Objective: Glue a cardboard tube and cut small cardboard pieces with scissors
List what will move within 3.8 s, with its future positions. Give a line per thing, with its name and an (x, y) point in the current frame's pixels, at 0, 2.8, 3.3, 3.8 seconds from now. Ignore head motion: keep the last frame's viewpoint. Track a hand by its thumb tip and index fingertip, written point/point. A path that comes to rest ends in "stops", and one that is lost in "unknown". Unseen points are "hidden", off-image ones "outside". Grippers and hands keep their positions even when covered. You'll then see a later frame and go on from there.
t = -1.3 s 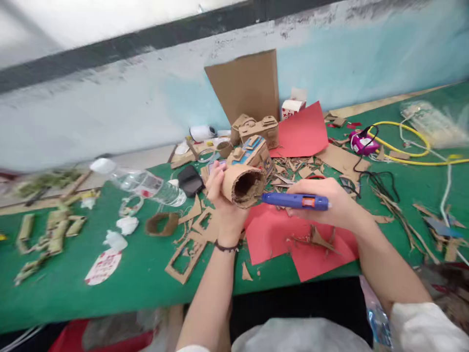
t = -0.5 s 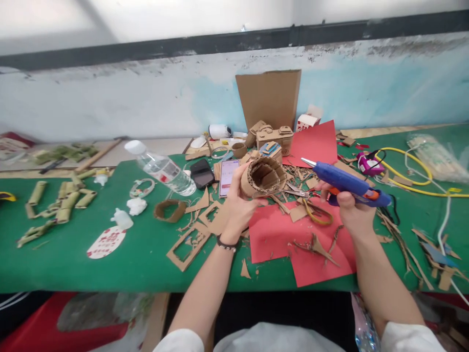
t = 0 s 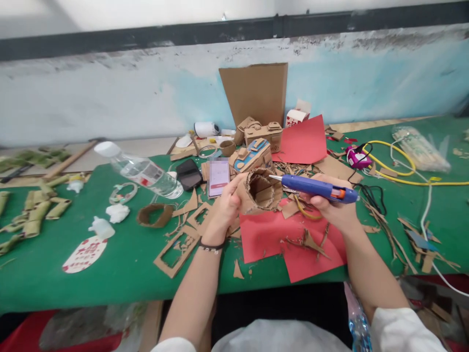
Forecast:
blue hot glue gun: (320, 189) (304, 183) stops
left hand: (233, 198)/(255, 177) (244, 191)/(260, 179) unknown
right hand: (306, 198)/(305, 196) (290, 191)/(308, 191) (291, 188)/(307, 191) (294, 189)/(307, 191)

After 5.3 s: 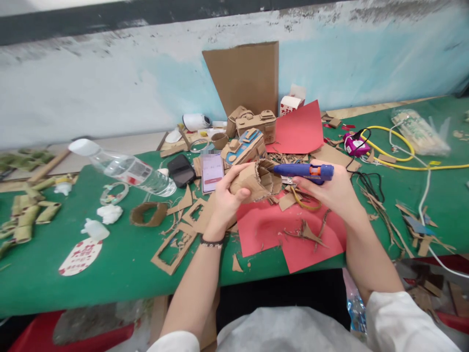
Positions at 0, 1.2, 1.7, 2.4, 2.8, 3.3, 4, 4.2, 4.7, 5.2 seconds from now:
rolled cardboard tube: (256, 181) (244, 170) (248, 169) (251, 172) (251, 173) (248, 170) (250, 173) (253, 174) (247, 172) (246, 169)
left hand: (249, 192)/(251, 166) (259, 194)/(229, 165) (257, 187)/(232, 159) (259, 189)/(237, 162) (257, 189)/(237, 163) (255, 185)/(232, 162) (257, 187)/(237, 166) (257, 187)/(239, 168) (252, 185)/(233, 168) (249, 183)/(231, 167)
right hand: (289, 178)/(309, 182) (290, 181)/(303, 182) (289, 180)/(299, 178) (292, 173)/(307, 179) (292, 172)/(307, 180) (290, 174)/(307, 180) (290, 174)/(304, 179) (290, 174)/(307, 180) (287, 177)/(305, 181) (286, 181)/(306, 186)

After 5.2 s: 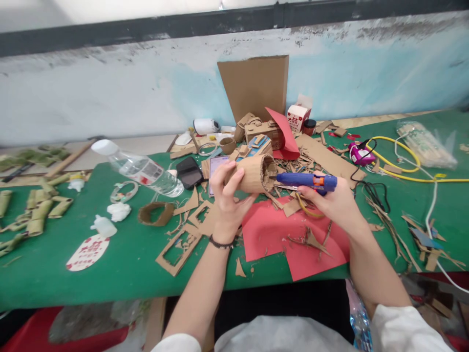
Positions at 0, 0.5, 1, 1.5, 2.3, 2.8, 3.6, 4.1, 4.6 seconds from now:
rolled cardboard tube: (255, 174) (244, 172) (242, 177) (244, 178) (253, 180) (270, 185) (276, 187) (266, 186) (266, 185)
blue hot glue gun: (308, 181) (311, 178) (326, 158) (301, 182) (330, 168) (330, 172) stops
left hand: (257, 187)/(242, 172) (253, 185)/(225, 172) (255, 188)/(214, 172) (262, 192)/(219, 171) (271, 195)/(231, 170) (284, 202)/(253, 170) (286, 210)/(264, 173) (281, 209)/(256, 165) (282, 206)/(258, 166)
right hand: (294, 187)/(313, 193) (300, 186)/(304, 183) (317, 163)/(318, 171) (307, 190)/(300, 177) (333, 174)/(336, 166) (288, 200)/(286, 164) (285, 201)/(285, 171) (280, 197)/(276, 176) (280, 197)/(277, 176)

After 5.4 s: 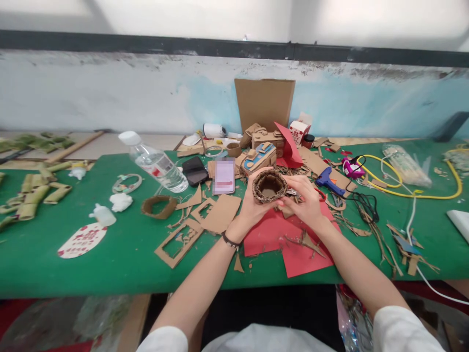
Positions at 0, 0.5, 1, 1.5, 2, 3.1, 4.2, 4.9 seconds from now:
left hand: (282, 209)/(267, 170) (284, 213)/(272, 170) (283, 210)/(271, 173) (282, 210)/(268, 173) (280, 209)/(267, 168) (286, 212)/(271, 175) (276, 198)/(271, 175) (257, 182)/(267, 170)
right hand: (280, 197)/(280, 180) (280, 201)/(283, 181) (280, 200)/(282, 181) (279, 200)/(280, 180) (286, 192)/(286, 172) (276, 207)/(278, 176) (289, 197)/(284, 169) (267, 208)/(277, 177)

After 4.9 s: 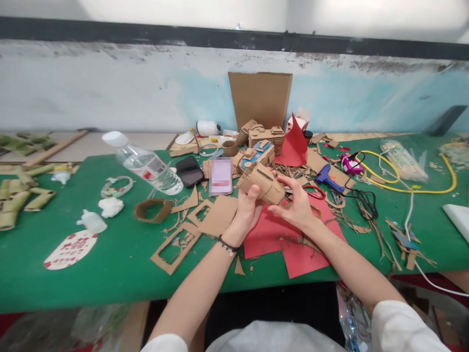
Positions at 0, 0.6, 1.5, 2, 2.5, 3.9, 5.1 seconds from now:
rolled cardboard tube: (262, 185) (263, 187) (263, 184) (271, 179) (270, 184) (265, 184) (270, 190)
left hand: (256, 184)/(265, 170) (256, 182)/(267, 177) (260, 181)/(257, 164) (256, 182)/(251, 161) (267, 188)/(256, 162) (275, 195)/(257, 169) (288, 208)/(264, 174)
right hand: (267, 210)/(277, 177) (266, 211)/(274, 184) (269, 203)/(277, 182) (279, 194)/(277, 185) (279, 199)/(279, 174) (272, 204)/(279, 177) (276, 200)/(273, 180)

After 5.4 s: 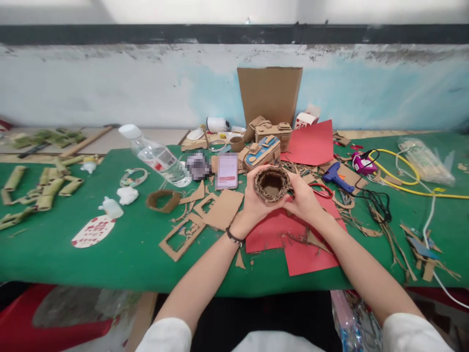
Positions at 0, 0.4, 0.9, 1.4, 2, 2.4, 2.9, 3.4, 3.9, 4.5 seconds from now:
rolled cardboard tube: (271, 185) (271, 183) (275, 183) (273, 189) (276, 174) (277, 176) (284, 180) (291, 175) (282, 192) (279, 193)
left hand: (291, 204)/(265, 168) (288, 198)/(264, 166) (292, 202)/(261, 162) (290, 202)/(266, 170) (280, 194)/(262, 162) (280, 194)/(265, 164) (291, 197)/(272, 165) (283, 188)/(273, 164) (264, 185)/(266, 172) (257, 184)/(269, 170)
right hand: (278, 197)/(277, 172) (276, 198)/(279, 168) (277, 198)/(284, 168) (275, 198)/(282, 173) (283, 195)/(287, 163) (291, 188)/(288, 167) (282, 199)/(295, 159) (304, 178)/(313, 152) (289, 187)/(290, 174) (286, 190)/(287, 177)

